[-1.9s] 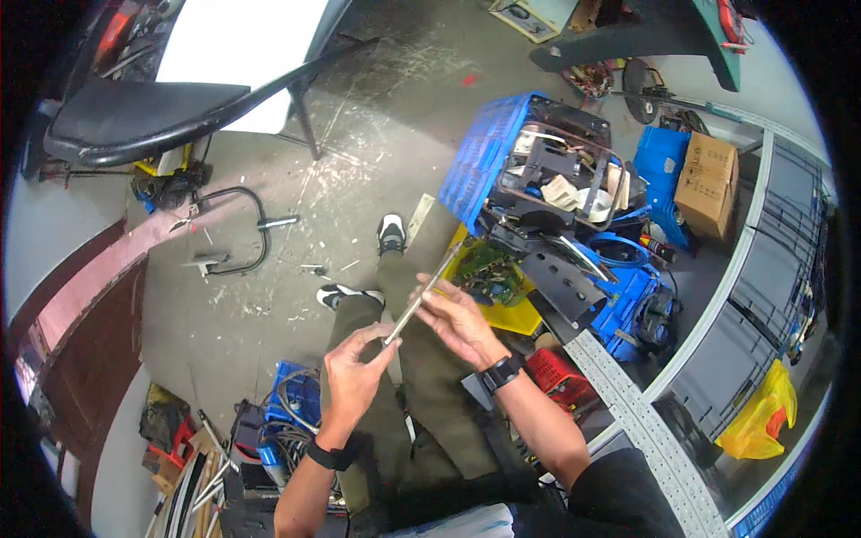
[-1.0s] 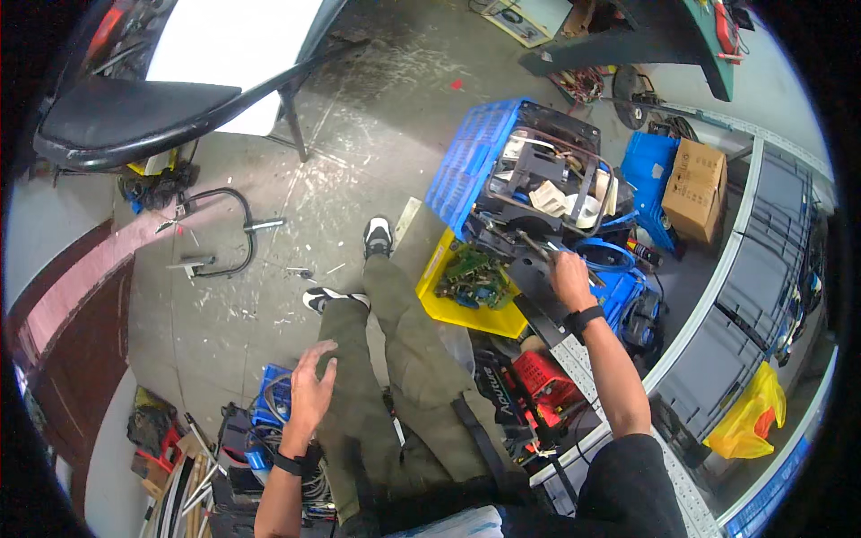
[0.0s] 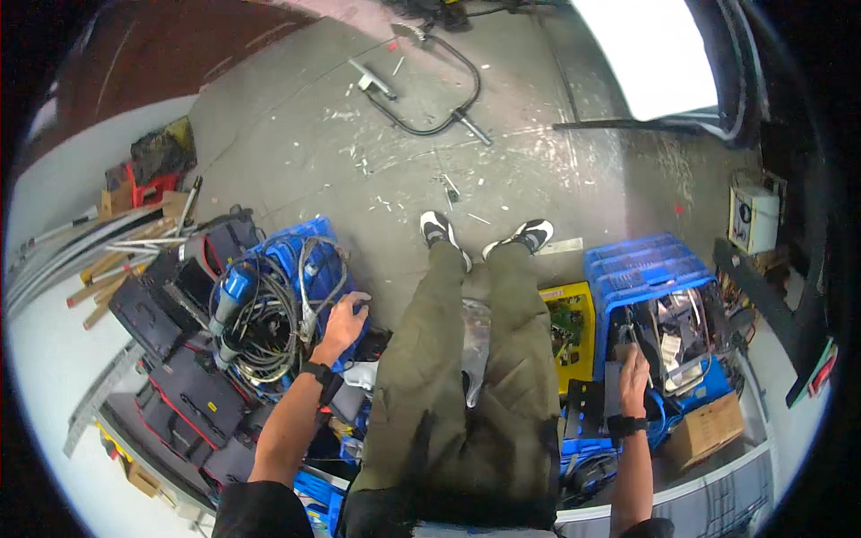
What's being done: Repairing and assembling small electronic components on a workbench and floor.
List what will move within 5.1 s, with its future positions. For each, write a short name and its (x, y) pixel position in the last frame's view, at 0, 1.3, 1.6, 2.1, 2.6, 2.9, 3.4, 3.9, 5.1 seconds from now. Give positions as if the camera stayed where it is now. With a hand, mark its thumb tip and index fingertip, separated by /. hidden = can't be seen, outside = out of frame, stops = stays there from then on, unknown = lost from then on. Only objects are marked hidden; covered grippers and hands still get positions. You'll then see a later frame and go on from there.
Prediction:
bunch of metal pins with a dark part: (451, 192) (453, 192) (476, 198) (483, 214) (467, 188) (455, 179) (440, 201) (413, 210) (478, 272)
bunch of short silver metal pins: hidden (426, 220) (428, 219) (449, 194) (432, 198) (395, 184) (372, 186) hidden hidden
left hand: (366, 308)/(366, 297) (426, 227)/(423, 221) (430, 224)/(425, 223) (456, 203)/(447, 197) (433, 203)/(430, 198) (397, 189)/(394, 188) (373, 187)/(374, 188) (422, 223)/(427, 225) (477, 301)/(473, 297)
right hand: (634, 349)/(627, 349) (461, 200)/(465, 187) (479, 201)/(486, 196) (489, 229)/(488, 218) (468, 195)/(475, 187) (458, 186)/(466, 176) (444, 201)/(447, 203) (412, 208)/(419, 215) (484, 254)/(480, 262)

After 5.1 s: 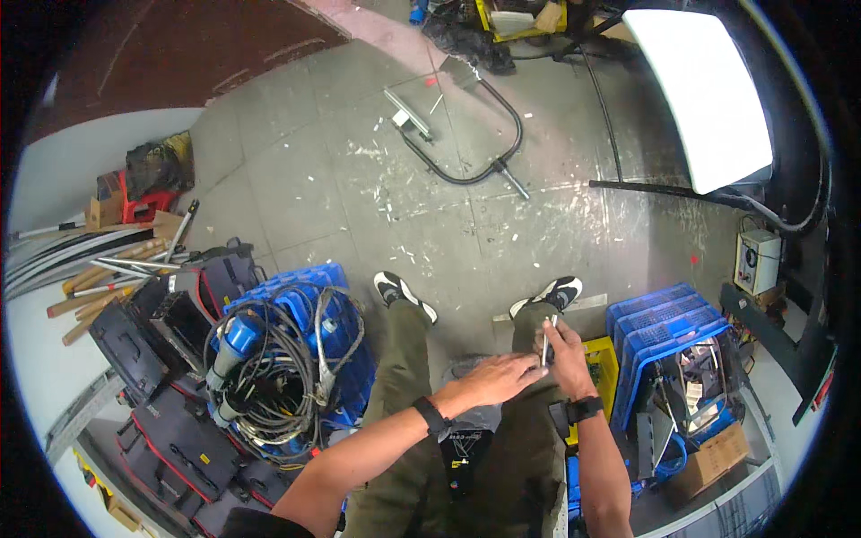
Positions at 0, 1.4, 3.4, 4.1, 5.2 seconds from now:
bunch of metal pins with a dark part: (548, 344) (689, 442) hidden hidden hidden
left hand: (542, 372)/(531, 367) (485, 319)/(480, 315) (421, 317)/(422, 308) (325, 383)/(325, 377) (288, 439)/(291, 439)
right hand: (547, 323)/(540, 331) (693, 443)/(694, 435) (594, 292)/(594, 279) (628, 401)/(630, 390) (538, 478)/(523, 479)

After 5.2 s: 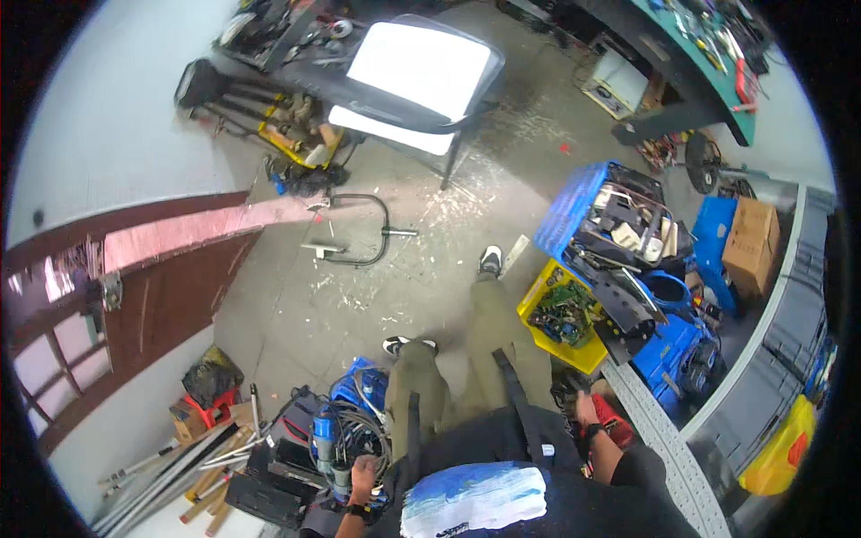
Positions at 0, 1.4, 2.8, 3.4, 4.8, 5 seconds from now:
left hand: (371, 462)/(374, 462) (298, 134)/(298, 129) (466, 128)/(457, 123) (457, 97)/(446, 94) outside outside
right hand: (578, 392)/(571, 401) (586, 351)/(587, 357) (672, 181)/(667, 182) (669, 171)/(666, 174) (703, 38)/(712, 44) outside

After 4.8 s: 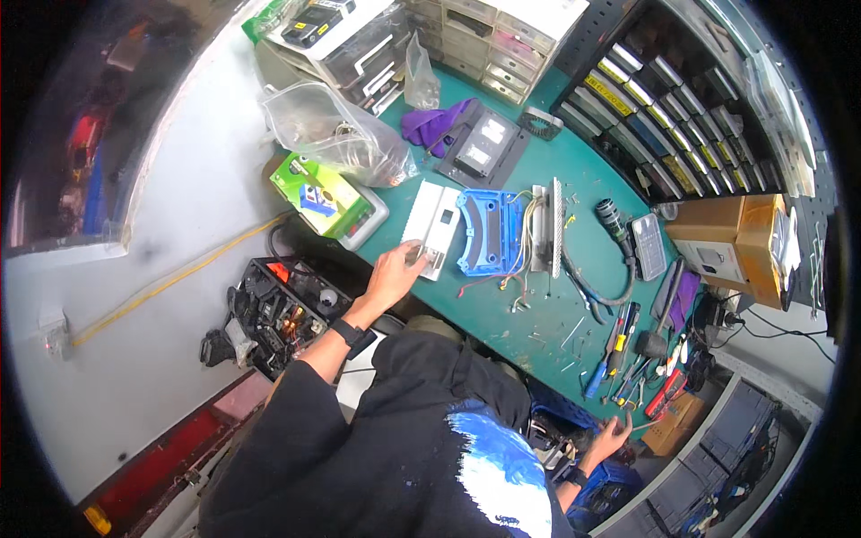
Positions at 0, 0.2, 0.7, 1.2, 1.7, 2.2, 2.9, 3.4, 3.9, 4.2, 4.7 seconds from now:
metal panel with yellow wires: (546, 229) (546, 229) (546, 229) (548, 229) (546, 243) (548, 254) (549, 253) (552, 244) (557, 225) (552, 221) (559, 210)
blue plastic housing: (492, 233) (492, 233) (492, 233) (492, 233) (491, 234) (491, 234) (489, 231) (498, 235) (457, 210) (437, 214) (439, 226)
left hand: (425, 259)/(418, 245) (426, 257)/(420, 243) (426, 256)/(421, 243) (428, 256)/(422, 243) (427, 258)/(422, 244) (449, 230)/(450, 212) (471, 203)/(460, 187) (487, 201)/(478, 193) (422, 187)/(428, 182) (393, 196)/(402, 188) (391, 208)/(403, 200)
right hand: (616, 418)/(628, 412) (610, 384)/(621, 377) (549, 264)/(573, 251) (551, 266)/(558, 264) (540, 287)/(552, 278) (543, 295)/(552, 282) (544, 292)/(550, 286) (547, 288)/(554, 282) (558, 261)/(556, 266) (552, 246)/(554, 250) (567, 238)/(561, 241)

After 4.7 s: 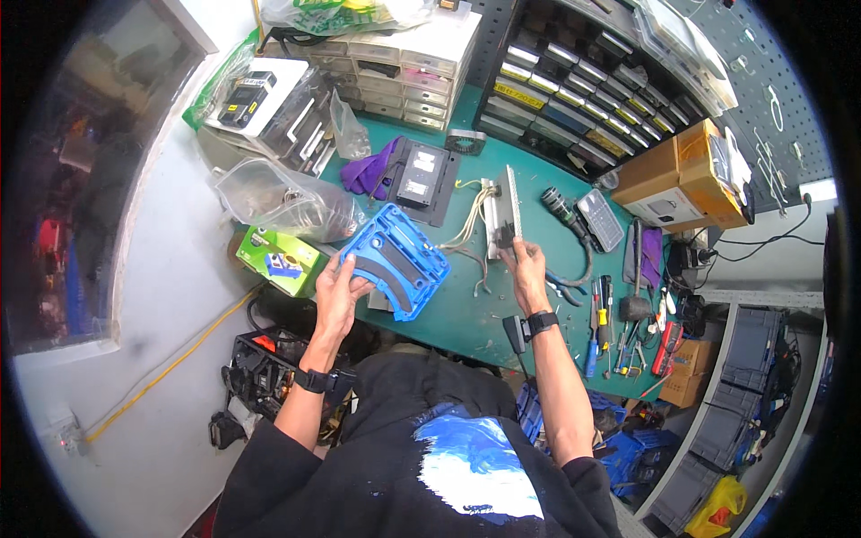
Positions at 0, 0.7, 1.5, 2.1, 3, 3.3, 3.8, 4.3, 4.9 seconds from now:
blue plastic housing: (396, 261) (450, 267) (469, 280) (415, 264) (442, 356) (441, 373) (467, 355) (503, 343) (504, 336)
left hand: (349, 256)/(359, 246) (393, 253)/(407, 243) (423, 257)/(431, 242) (363, 257)/(372, 249) (389, 365)/(391, 351) (386, 384)/(388, 374) (420, 357)/(423, 348) (458, 333)/(462, 322) (481, 311)/(479, 302)
right hand: (519, 238)/(516, 243) (523, 287)/(518, 273) (519, 301)/(522, 290) (526, 351)/(532, 339) (496, 330)/(492, 323) (497, 312)/(495, 305) (522, 353)/(518, 337) (560, 342)/(566, 329) (526, 348)/(534, 334)

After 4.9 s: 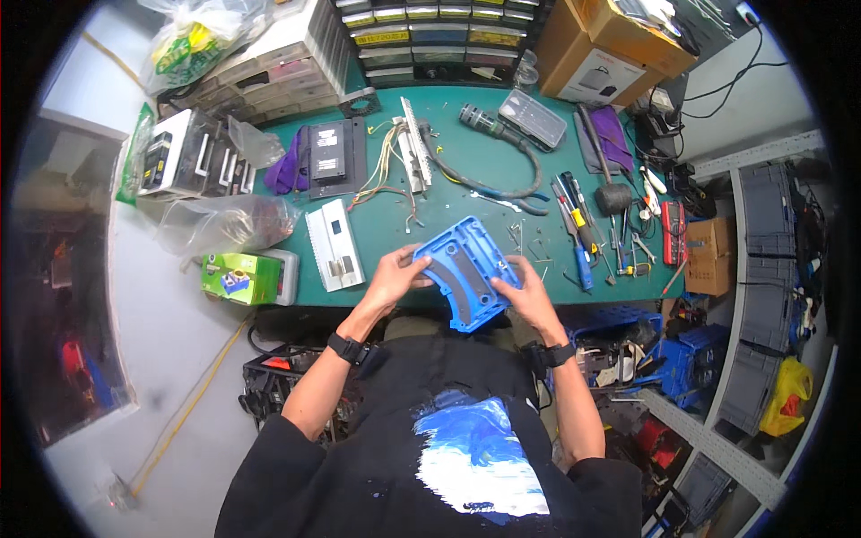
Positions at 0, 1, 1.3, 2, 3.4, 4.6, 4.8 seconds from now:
blue plastic housing: (468, 273) (452, 267) (447, 267) (456, 263) (459, 266) (462, 266) (465, 259)
yellow and black screwdriver: (580, 222) (580, 222) (580, 222) (584, 223) (455, 277) hidden hidden
left hand: (428, 255)/(429, 248) (410, 269)/(400, 269) (412, 280)/(400, 271) (420, 282)/(409, 267) (439, 276)/(431, 268) (435, 278)/(428, 271) (433, 279)/(427, 274)
right hand: (494, 278)/(503, 261) (546, 247)/(549, 234) (593, 257)/(596, 261) (590, 238)/(597, 226) (451, 281)/(455, 262) (430, 296)/(426, 284) (438, 309)/(421, 306)

